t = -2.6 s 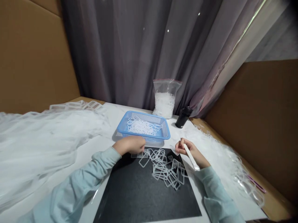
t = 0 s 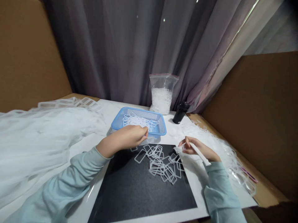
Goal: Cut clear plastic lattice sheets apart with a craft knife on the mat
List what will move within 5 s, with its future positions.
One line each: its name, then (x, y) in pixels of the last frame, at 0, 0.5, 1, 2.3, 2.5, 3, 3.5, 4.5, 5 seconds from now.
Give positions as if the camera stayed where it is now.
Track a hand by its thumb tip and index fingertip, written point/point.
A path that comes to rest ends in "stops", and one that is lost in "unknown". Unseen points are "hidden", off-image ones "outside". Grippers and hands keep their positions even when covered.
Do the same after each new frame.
white craft knife: (199, 153) (183, 156) (189, 156) (198, 137) (199, 136) (195, 138) (193, 141) (183, 142) (199, 137)
bunch of small clear plastic rectangular frames: (161, 163) (161, 163) (161, 163) (161, 163) (161, 163) (162, 168) (161, 168) (171, 171) (177, 176)
left hand: (145, 138)/(143, 140) (146, 137)/(143, 139) (146, 137)/(143, 139) (157, 148)/(161, 149) (154, 150)/(158, 150) (171, 196)/(170, 167) (141, 148)/(137, 152) (174, 197)/(182, 165) (179, 181)/(174, 176)
right hand: (182, 152)/(190, 148) (175, 154)/(181, 150) (174, 152)/(183, 149) (196, 129)/(201, 135) (198, 129)/(202, 134) (195, 128)/(196, 133) (191, 128)/(189, 134) (183, 129)/(182, 136) (200, 126)/(196, 133)

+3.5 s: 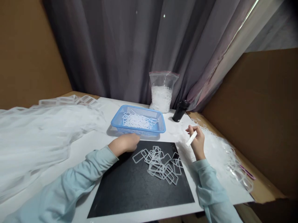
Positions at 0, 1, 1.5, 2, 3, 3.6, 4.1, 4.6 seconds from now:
white craft knife: (192, 138) (182, 140) (197, 135) (197, 137) (192, 137) stops
bunch of small clear plastic rectangular frames: (160, 164) (170, 168) (175, 173) (165, 157) (141, 115) (141, 119) hidden hidden
left hand: (140, 145)/(136, 149) (171, 192)/(181, 161) (177, 177)/(172, 172) (166, 159)/(160, 162) (148, 110)/(145, 109) (148, 113)/(148, 109) (143, 115)/(143, 112) (143, 108)/(144, 102)
right hand: (190, 126)/(188, 131) (182, 127)/(181, 134) (199, 124)/(195, 131) (197, 125)/(193, 133) (192, 126)/(189, 133) stops

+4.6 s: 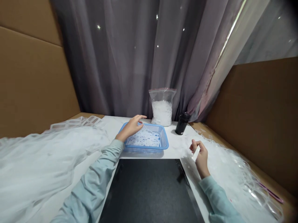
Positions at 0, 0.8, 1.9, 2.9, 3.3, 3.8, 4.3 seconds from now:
left hand: (145, 125)/(145, 118) (137, 133)/(136, 130) (140, 132)/(139, 130) (136, 132)/(135, 129) (139, 131)/(138, 128) (135, 134)/(134, 130) (138, 131)/(137, 127)

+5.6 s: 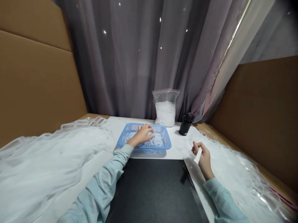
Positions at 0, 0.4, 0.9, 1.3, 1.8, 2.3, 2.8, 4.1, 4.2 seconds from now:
white craft knife: (198, 155) (198, 155) (197, 155) (197, 156) (196, 156) (195, 157) (191, 157) (149, 138) (149, 138)
left hand: (155, 136)/(154, 132) (158, 140)/(158, 137) (153, 136)/(151, 135) (154, 136)/(154, 132) (151, 138)/(151, 133) (148, 128)/(147, 123) (149, 145)/(149, 140) stops
right hand: (193, 142)/(194, 150) (194, 142)/(194, 151) (193, 142)/(193, 151) (192, 143)/(193, 151) (192, 143)/(192, 151) (190, 143)/(190, 152) (186, 144)/(187, 153) (148, 134)/(149, 129) (148, 134)/(149, 129)

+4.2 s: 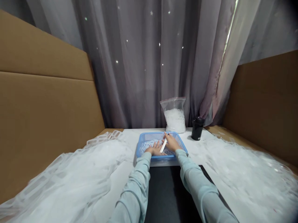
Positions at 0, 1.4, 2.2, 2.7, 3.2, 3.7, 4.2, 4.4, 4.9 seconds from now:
white craft knife: (163, 146) (164, 146) (166, 144) (166, 144) (166, 144) (165, 146) (163, 145) (163, 145) (173, 139)
left hand: (165, 154)/(164, 148) (165, 157)/(164, 149) (166, 152)/(165, 146) (166, 151)/(165, 145) (166, 152)/(165, 146) (165, 151)/(164, 147) (165, 148)/(164, 144) unknown
right hand: (162, 141)/(162, 137) (162, 141)/(162, 137) (163, 140)/(163, 136) (163, 140)/(163, 136) (162, 140)/(162, 136) (161, 142)/(162, 138) (160, 141)/(159, 137) (159, 140)/(159, 136) (167, 135)/(169, 135)

